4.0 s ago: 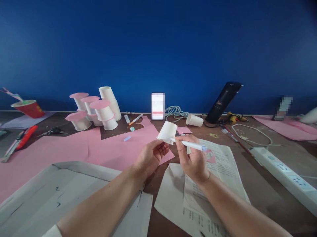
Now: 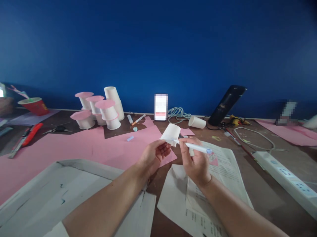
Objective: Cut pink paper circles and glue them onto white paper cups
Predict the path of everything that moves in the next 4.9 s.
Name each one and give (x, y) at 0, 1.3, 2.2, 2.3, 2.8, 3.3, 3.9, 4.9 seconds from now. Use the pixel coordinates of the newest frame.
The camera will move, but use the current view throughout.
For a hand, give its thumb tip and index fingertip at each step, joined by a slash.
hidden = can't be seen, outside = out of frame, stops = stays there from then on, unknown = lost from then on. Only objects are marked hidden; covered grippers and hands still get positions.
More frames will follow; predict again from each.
left hand: (164, 140)/(167, 141) (166, 142)/(168, 142) (166, 141)/(169, 140) (166, 141)/(169, 139) (171, 141)/(173, 143) (172, 142)/(172, 148) (173, 144)/(174, 148) (172, 141)/(173, 145)

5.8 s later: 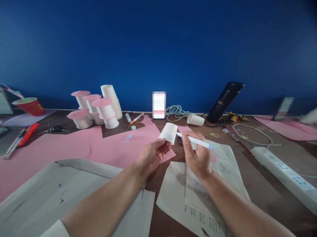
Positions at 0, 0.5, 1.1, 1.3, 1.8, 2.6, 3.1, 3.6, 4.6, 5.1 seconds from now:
white paper cup: (168, 133) (169, 133) (167, 132) (167, 132) (167, 133) (165, 128) (163, 128) (167, 128) (172, 141) (163, 139)
white marker with light blue end: (196, 140) (187, 143) (186, 142) (187, 141) (187, 142) (189, 144) (187, 145) (194, 138) (189, 134) (199, 144)
left hand: (164, 139)/(167, 138) (166, 140)/(169, 139) (164, 139)/(167, 138) (164, 139)/(167, 138) (164, 139)/(167, 138) (161, 136)/(162, 135) (160, 137)/(160, 135) (162, 138)/(162, 137) (167, 138)/(173, 135) (157, 134)/(160, 134)
right hand: (184, 138)/(181, 134) (177, 141)/(174, 138) (175, 141)/(173, 139) (177, 141)/(174, 138) (177, 140)/(174, 137) (180, 141)/(177, 133) (180, 140)/(176, 132) (186, 134)/(186, 128) (184, 130)/(180, 128) (189, 137)/(188, 126)

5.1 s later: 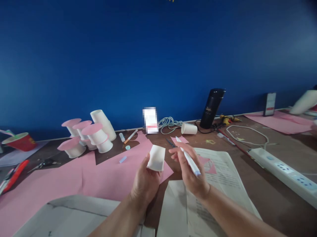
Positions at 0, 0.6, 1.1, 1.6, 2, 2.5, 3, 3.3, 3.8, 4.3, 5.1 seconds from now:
white marker with light blue end: (190, 161) (182, 164) (181, 164) (180, 163) (181, 163) (180, 164) (179, 165) (178, 165) (177, 167) (179, 167) (182, 161)
left hand: (149, 154)/(153, 152) (154, 155)/(158, 152) (153, 155)/(158, 152) (154, 156)/(158, 153) stops
right hand: (180, 155)/(176, 143) (171, 162)/(167, 153) (171, 161)/(166, 153) (170, 160)/(166, 153) (171, 160)/(166, 153) (170, 161)/(165, 154) (169, 161)/(164, 155) (169, 163)/(164, 156) (167, 164)/(162, 158) (168, 164)/(164, 157) (172, 159)/(168, 154)

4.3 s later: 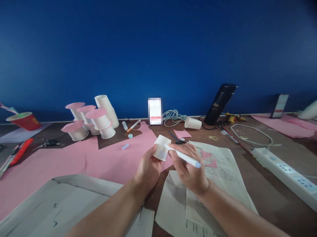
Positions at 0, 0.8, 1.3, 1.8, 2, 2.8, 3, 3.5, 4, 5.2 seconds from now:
right hand: (173, 153)/(170, 146) (177, 149)/(173, 143) (177, 149)/(173, 143) (176, 149)/(174, 143) (177, 148)/(174, 143) (176, 149)/(173, 144) (175, 149)/(172, 144) (173, 152)/(170, 147) (172, 153)/(168, 148) (171, 154)/(167, 148)

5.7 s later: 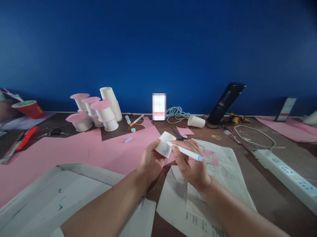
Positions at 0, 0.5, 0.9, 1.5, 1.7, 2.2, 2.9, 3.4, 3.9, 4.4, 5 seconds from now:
white marker with light blue end: (187, 152) (187, 151) (187, 151) (197, 147) (193, 143) (185, 145) (186, 140) (193, 151) (194, 149) (192, 149) (192, 150)
left hand: (161, 140)/(164, 140) (159, 140)/(162, 139) (158, 139)/(161, 138) (156, 138)/(158, 137) (158, 138)/(162, 137) (161, 139)/(165, 139) (168, 141)/(170, 139) (166, 141)/(168, 138) stops
right hand: (174, 149)/(172, 143) (175, 149)/(172, 144) (176, 148)/(172, 143) (185, 142)/(182, 135) (184, 136)/(182, 133) (174, 143)/(173, 135) (177, 140)/(179, 132) (181, 148)/(178, 139) (181, 145)/(178, 140) stops

